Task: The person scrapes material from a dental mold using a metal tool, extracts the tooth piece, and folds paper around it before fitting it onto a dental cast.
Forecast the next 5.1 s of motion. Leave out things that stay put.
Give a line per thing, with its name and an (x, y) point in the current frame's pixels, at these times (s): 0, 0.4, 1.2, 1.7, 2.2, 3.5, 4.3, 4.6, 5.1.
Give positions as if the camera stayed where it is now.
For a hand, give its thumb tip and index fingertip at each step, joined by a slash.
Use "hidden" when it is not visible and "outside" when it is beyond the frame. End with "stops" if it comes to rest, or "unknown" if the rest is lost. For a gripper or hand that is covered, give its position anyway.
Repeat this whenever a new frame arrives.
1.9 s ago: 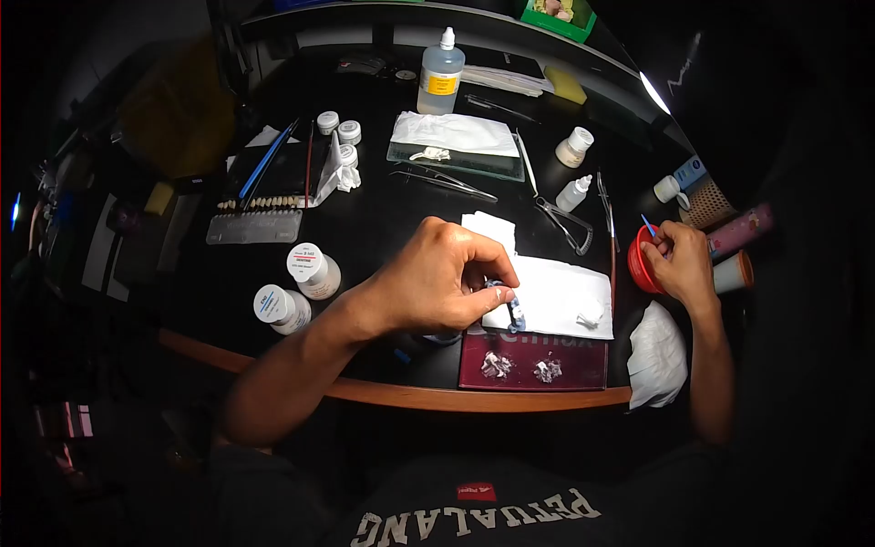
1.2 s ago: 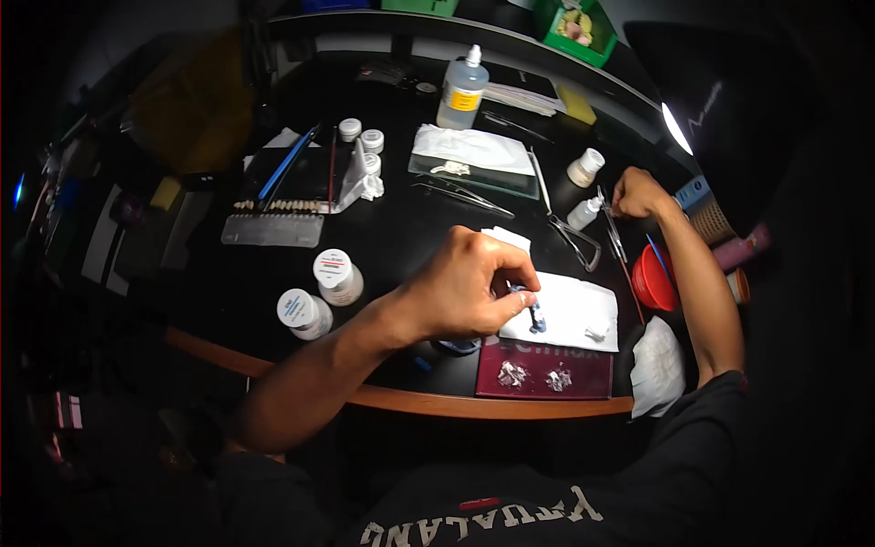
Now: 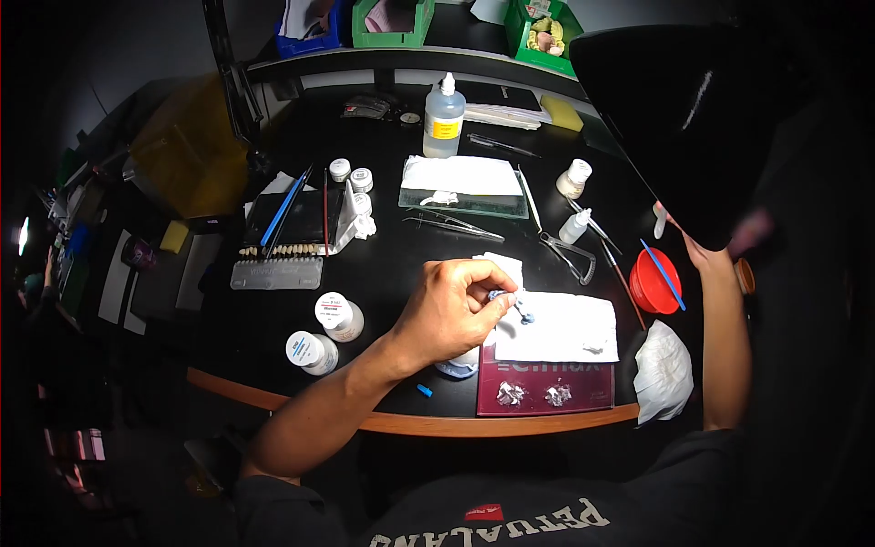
light blue dental mold: (518, 306) (522, 310) (531, 323) (530, 316) (535, 312) (516, 308) (469, 259) (484, 278) (519, 321)
metal scalpel: (660, 223) (684, 299) (592, 349) (578, 346) (580, 343) (623, 341) (527, 262) (573, 281) (596, 302)
small folded white tissue: (503, 268) (503, 268) (503, 268) (503, 268) (503, 268) (503, 268) (493, 273) (526, 309) (551, 330)
left hand: (505, 299)/(509, 289) (510, 301)/(511, 297) (520, 313)/(515, 308) (521, 310)/(524, 291) (536, 337)/(537, 283) (509, 331)/(517, 283) (471, 290)/(464, 236) (486, 312)/(478, 253) (515, 350)/(519, 296)
right hand: (682, 191)/(682, 178) (694, 297)/(679, 278) (562, 344)/(572, 333) (549, 341)/(560, 335) (551, 340)/(561, 335) (628, 321)/(602, 308) (511, 265)/(525, 254) (547, 300)/(571, 283) (547, 296)/(577, 293)

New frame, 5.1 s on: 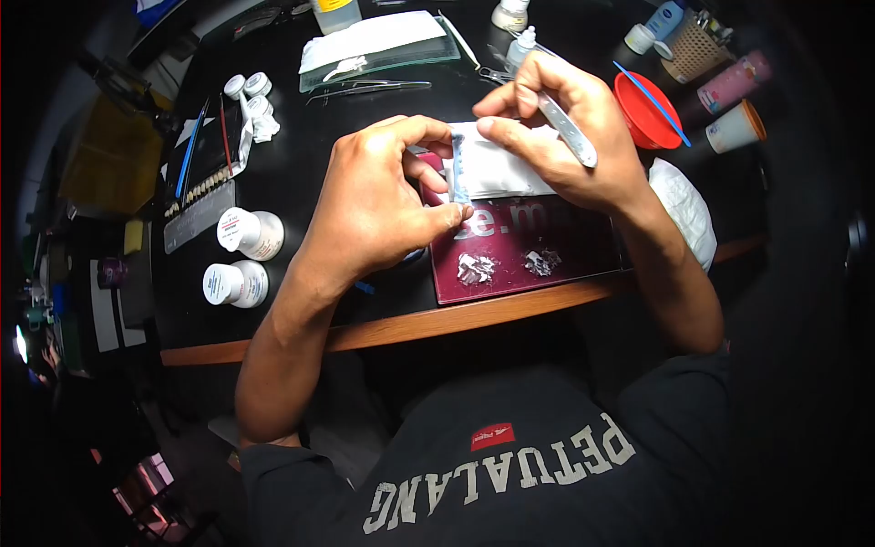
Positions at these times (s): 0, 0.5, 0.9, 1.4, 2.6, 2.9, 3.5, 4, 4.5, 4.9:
light blue dental mold: (459, 171) (470, 167) (472, 150) (493, 145) (486, 155) stops
metal scalpel: (555, 118) (533, 113) (582, 95) (587, 196) (573, 225) (569, 226) (572, 226) (569, 232) (572, 224) (565, 235)
left hand: (463, 211)/(451, 139) (483, 203)/(465, 123) (486, 191)/(472, 108) (499, 182)/(496, 102) (481, 186)/(483, 116) (478, 186)/(480, 119) (475, 186)/(483, 121) stops
right hand: (485, 127)/(527, 114) (470, 118)/(520, 117) (528, 65)/(533, 84) (547, 177)/(545, 156) (515, 192)/(531, 195) (513, 194)/(527, 199) (513, 193)/(528, 197) (517, 198)/(528, 200) (514, 195)/(527, 200) (514, 205)/(524, 205)

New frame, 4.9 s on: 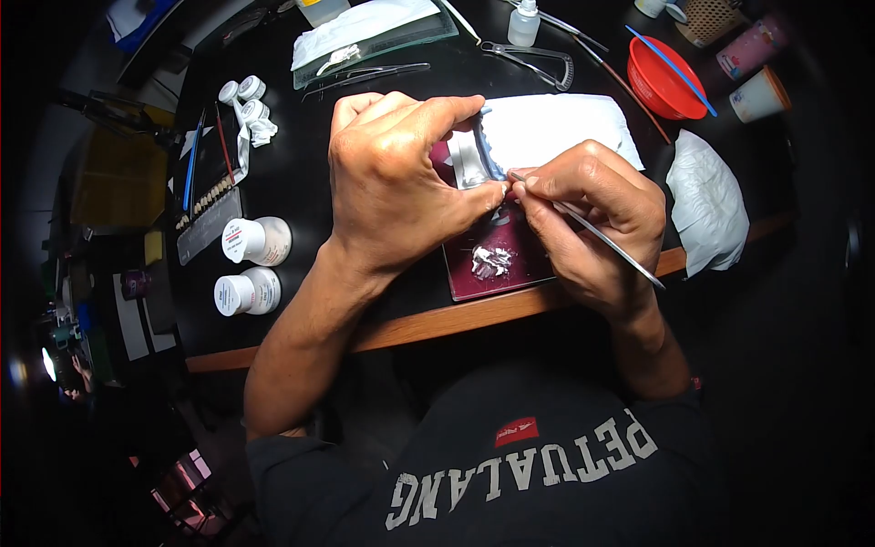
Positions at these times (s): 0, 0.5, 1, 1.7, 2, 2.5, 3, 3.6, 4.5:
metal scalpel: (585, 224) (586, 231) (583, 235) (577, 234) (565, 249) (562, 252) (570, 240) stops
left hand: (481, 175)/(483, 107) (483, 177)/(478, 104) (484, 176)/(471, 102) (482, 174)/(472, 108) stops

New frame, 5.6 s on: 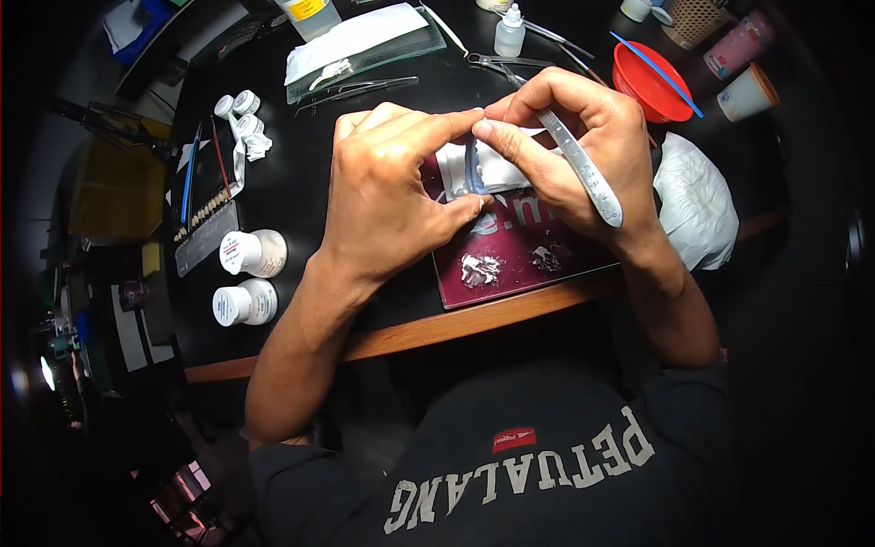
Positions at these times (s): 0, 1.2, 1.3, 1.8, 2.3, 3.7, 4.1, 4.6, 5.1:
light blue dental mold: (473, 164) (478, 154) (475, 152) (472, 145) (468, 145) hidden (468, 146) stops
metal scalpel: (570, 149) (571, 202) (568, 203) (565, 215) (579, 227) (551, 235) (550, 233) (546, 234) (569, 223)
left hand: (468, 197)/(479, 122) (484, 173)/(455, 120) (485, 172)/(453, 121) (485, 169)/(461, 116) (486, 169)/(460, 125) unknown
right hand: (490, 126)/(507, 124) (522, 181)/(535, 174) (519, 183)/(531, 177) (509, 190)/(527, 189) (526, 174)/(533, 157) (502, 191)/(500, 179) (503, 190)/(500, 180) (501, 189)/(499, 179) (516, 177)/(523, 158)

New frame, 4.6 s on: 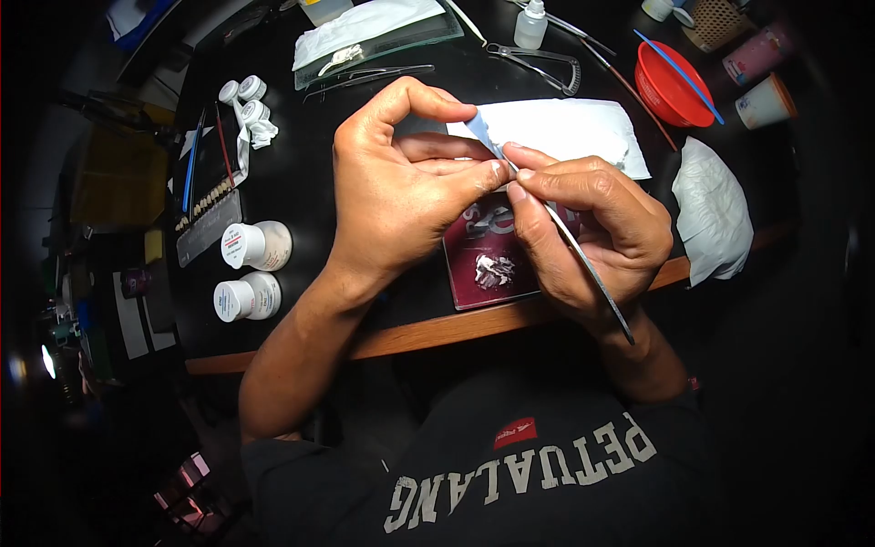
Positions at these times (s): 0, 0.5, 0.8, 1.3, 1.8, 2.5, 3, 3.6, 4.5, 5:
metal scalpel: (570, 241) (595, 231) (641, 168) (630, 167) (633, 158) (630, 142) (629, 109) (603, 120) (600, 114) (595, 113)
left hand: (493, 168)/(469, 115) (499, 166)/(469, 112) (501, 155)/(462, 107) (500, 165)/(466, 105) (506, 158)/(468, 109) (485, 169)/(478, 112) (479, 165)/(479, 113) (472, 163)/(480, 122) (476, 159)/(489, 124) (476, 155)/(491, 124)
right hand: (524, 190)/(523, 179) (541, 178)/(550, 158) (578, 119)/(571, 122) (574, 134)/(572, 127) (569, 131)/(568, 122) (561, 123)/(562, 108) (547, 124)/(542, 108) (531, 146)/(535, 130) (533, 134)/(539, 128) (532, 136)/(539, 130)

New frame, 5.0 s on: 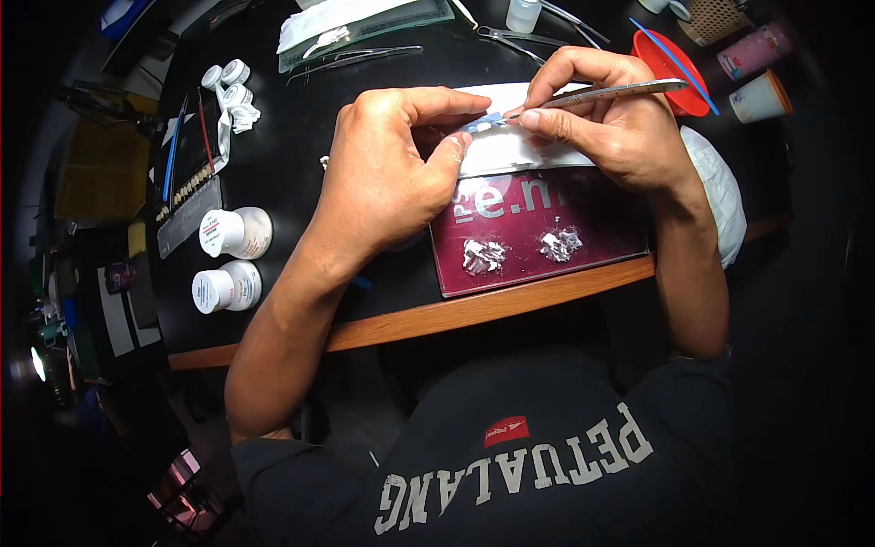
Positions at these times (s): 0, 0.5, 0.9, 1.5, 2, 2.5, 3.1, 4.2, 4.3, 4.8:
light blue dental mold: (479, 124) (479, 125) (479, 125) (473, 125) (471, 126) (472, 127) (481, 124) (479, 117) (474, 110) (453, 90)
metal scalpel: (591, 94) (590, 95) (589, 96) (594, 98) (590, 100) (587, 101) (586, 98) (588, 93) (596, 90) (604, 73)
left hand: (465, 136)/(482, 104) (462, 135)/(479, 106) (463, 135)/(480, 106) (462, 131)/(480, 79) (459, 133)/(480, 83) (459, 133)/(480, 87) (456, 132)/(483, 93) (449, 127)/(481, 88) (448, 119)/(478, 80) (436, 102)/(439, 68)

